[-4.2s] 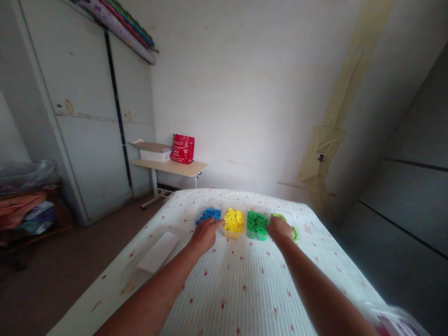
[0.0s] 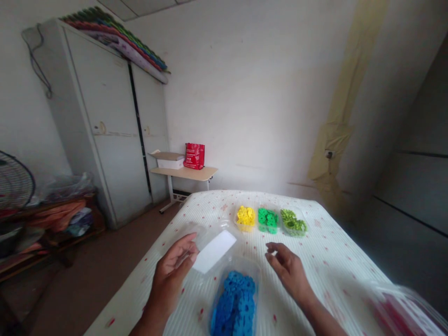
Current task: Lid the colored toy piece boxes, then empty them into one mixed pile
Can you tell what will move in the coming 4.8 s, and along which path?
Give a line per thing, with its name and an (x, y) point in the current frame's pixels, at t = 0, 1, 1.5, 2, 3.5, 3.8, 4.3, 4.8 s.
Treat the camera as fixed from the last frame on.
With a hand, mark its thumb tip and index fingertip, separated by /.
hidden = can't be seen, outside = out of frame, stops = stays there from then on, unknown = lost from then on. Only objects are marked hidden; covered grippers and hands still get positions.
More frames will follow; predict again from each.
clear box of blue toy pieces: (235, 303) (235, 303) (235, 303) (234, 308) (235, 307) (236, 309) (240, 300) (249, 294)
clear lid with red and white label: (214, 251) (237, 277) (234, 299) (234, 300) (236, 300) (237, 301) (240, 293) (248, 288)
left hand: (195, 253)/(194, 238) (211, 259)/(218, 264) (214, 272)/(224, 275) (220, 271)/(227, 273) (232, 253)/(226, 262) (231, 255)/(226, 263) (228, 250)/(222, 262) (233, 301)/(222, 311)
right hand: (268, 254)/(266, 251) (272, 312)/(258, 293) unknown

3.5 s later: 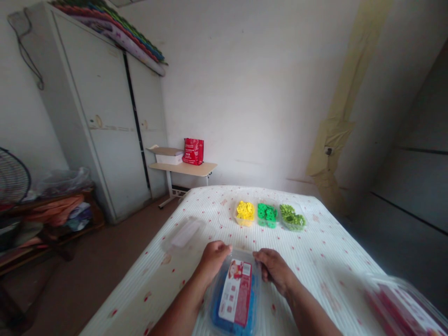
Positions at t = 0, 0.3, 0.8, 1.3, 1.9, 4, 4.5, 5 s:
clear box of blue toy pieces: (236, 298) (237, 299) (240, 291) (249, 285) (250, 291) (356, 255) (358, 256) (361, 257)
clear lid with red and white label: (236, 291) (237, 292) (240, 284) (248, 280) (250, 285) (360, 247) (361, 249) (363, 251)
left hand: (232, 247)/(226, 255) (232, 248)/(226, 256) (229, 244)/(222, 255) (233, 292)/(223, 301) (234, 302)/(223, 306) unknown
right hand: (255, 253)/(262, 263) (254, 254)/(262, 263) (258, 258)/(262, 274) (264, 263)/(268, 272) (271, 301)/(279, 306) (371, 241)/(369, 236) unknown

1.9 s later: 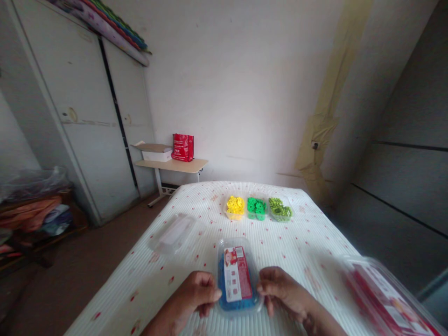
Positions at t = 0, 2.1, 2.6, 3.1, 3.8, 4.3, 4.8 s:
clear box of blue toy pieces: (237, 280) (335, 240) (337, 240) stops
clear box of yellow toy pieces: (235, 207) (235, 207) (235, 207) (235, 207) (233, 214) (232, 254) (232, 271)
clear lid with red and white label: (237, 274) (338, 232) (339, 234) stops
right hand: (258, 288)/(265, 291) (348, 226)/(347, 222) unknown

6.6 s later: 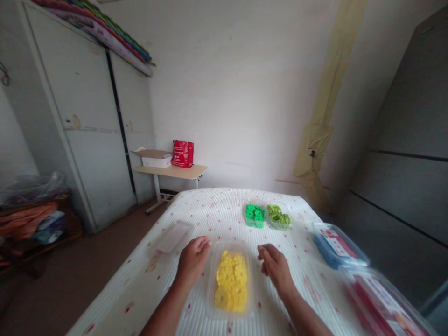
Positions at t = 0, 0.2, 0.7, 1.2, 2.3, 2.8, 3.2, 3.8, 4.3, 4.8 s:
left hand: (210, 244)/(211, 243) (217, 244)/(215, 256) (219, 243)/(217, 253) (217, 245)/(217, 253) (224, 239)/(221, 248) (225, 240)/(221, 249) (217, 260)/(210, 270) (219, 275)/(214, 279) (219, 313)/(215, 268) (223, 312)/(219, 270)
right hand: (258, 247)/(257, 256) (248, 241)/(254, 253) (247, 244)/(251, 251) (247, 245)/(251, 251) (245, 243)/(249, 250) (245, 245)/(248, 251) (252, 270)/(254, 277) (248, 278)/(255, 283) (247, 323)/(251, 305) (247, 324)/(250, 304)

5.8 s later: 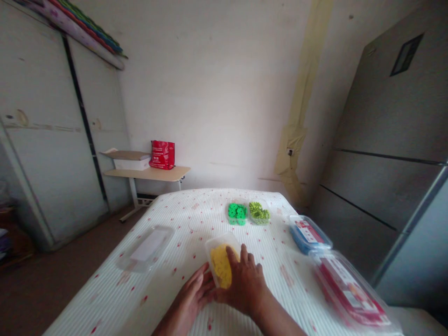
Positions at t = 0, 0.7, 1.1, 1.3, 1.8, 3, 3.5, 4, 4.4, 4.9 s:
clear box of yellow toy pieces: (224, 264) (226, 257) (226, 255) (227, 257) (233, 262) hidden (286, 211) stops
clear box of green toy pieces: (237, 214) (237, 214) (237, 214) (237, 214) (237, 214) (237, 214) (237, 214) (237, 213) (237, 213) (222, 228)
clear box of lime toy pieces: (259, 213) (259, 213) (259, 213) (259, 213) (259, 213) (259, 213) (259, 213) (259, 213) (257, 212) (248, 219)
plain clear plastic lid: (223, 259) (225, 253) (225, 252) (227, 254) (233, 259) hidden (286, 208) stops
left hand: (199, 274)/(213, 263) (207, 261)/(217, 258) (207, 259)/(216, 257) (218, 254)/(214, 250) (225, 256)/(213, 249) (212, 258)/(209, 257) (222, 245)/(222, 240) (231, 222)/(235, 218) (231, 220)/(234, 224) (212, 241)/(216, 244)
right hand: (216, 301)/(230, 250) (222, 289)/(226, 245) (225, 281)/(228, 245) (224, 286)/(229, 246) (242, 247)/(245, 251) unknown

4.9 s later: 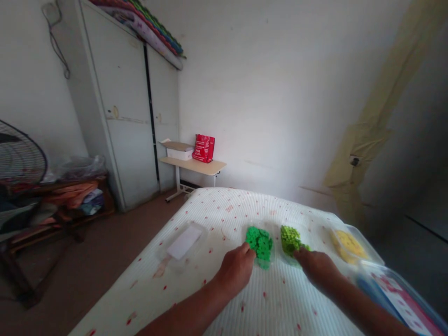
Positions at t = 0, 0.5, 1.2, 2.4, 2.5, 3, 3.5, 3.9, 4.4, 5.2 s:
clear box of green toy pieces: (259, 245) (232, 288) (233, 303) (234, 309) stops
clear box of lime toy pieces: (293, 244) (272, 271) (262, 234) (264, 238) stops
clear lid with red and white label: (184, 243) (184, 243) (184, 243) (185, 242) (185, 241) (181, 237) (178, 233) (176, 234) (170, 237) (236, 302)
left hand: (248, 260)/(252, 265) (208, 325)/(217, 332) outside (185, 256)/(182, 242) (184, 254)/(181, 241) (174, 249)/(177, 237) (166, 250)/(172, 239) (164, 251)/(170, 240) (150, 254)/(160, 243) (209, 296)/(216, 285)
right hand: (304, 260)/(298, 262) (282, 296)/(276, 301) (268, 250)/(263, 248) (271, 290)/(269, 293) (271, 290)/(269, 294) (270, 290)/(268, 295) (270, 291)/(268, 297) (270, 291)/(268, 297) (272, 290)/(269, 295) (264, 277)/(261, 267)

